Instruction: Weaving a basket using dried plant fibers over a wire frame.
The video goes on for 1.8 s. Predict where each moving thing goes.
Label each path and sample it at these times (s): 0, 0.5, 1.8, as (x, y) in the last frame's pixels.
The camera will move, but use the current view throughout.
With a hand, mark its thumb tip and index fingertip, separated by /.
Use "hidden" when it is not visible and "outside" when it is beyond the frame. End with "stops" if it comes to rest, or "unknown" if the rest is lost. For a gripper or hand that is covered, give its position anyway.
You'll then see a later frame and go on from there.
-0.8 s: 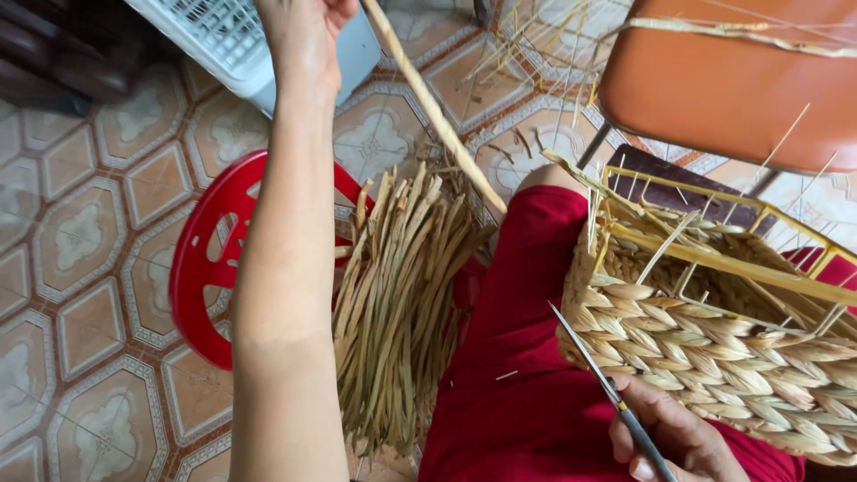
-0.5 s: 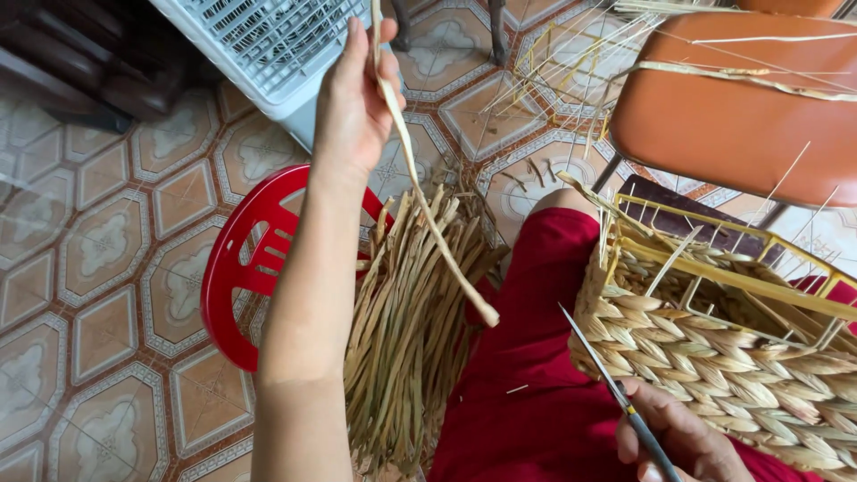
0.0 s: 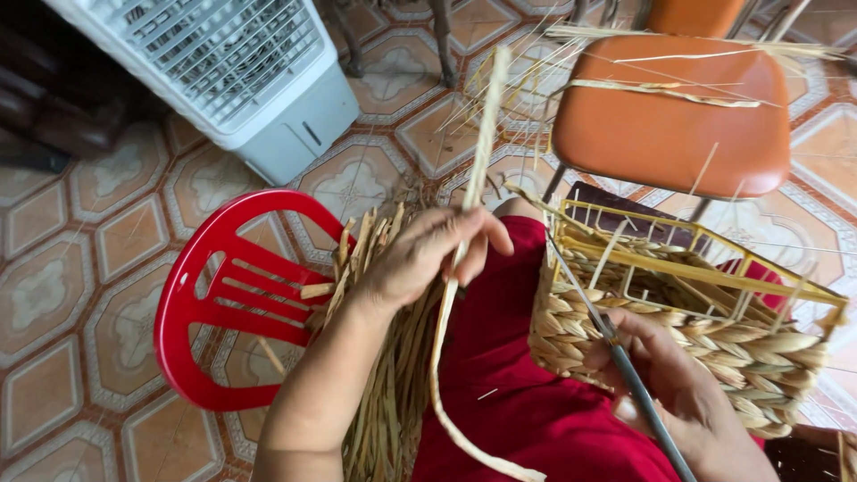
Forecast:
long dried plant fiber strand: (454, 274) (480, 283) (536, 222)
dark-handled metal scissors: (617, 351) (629, 310) outside
left hand: (471, 214)/(502, 253) (516, 275)/(524, 274) (521, 243)/(535, 249)
right hand: (622, 403)/(610, 321) (623, 346)/(610, 274) outside

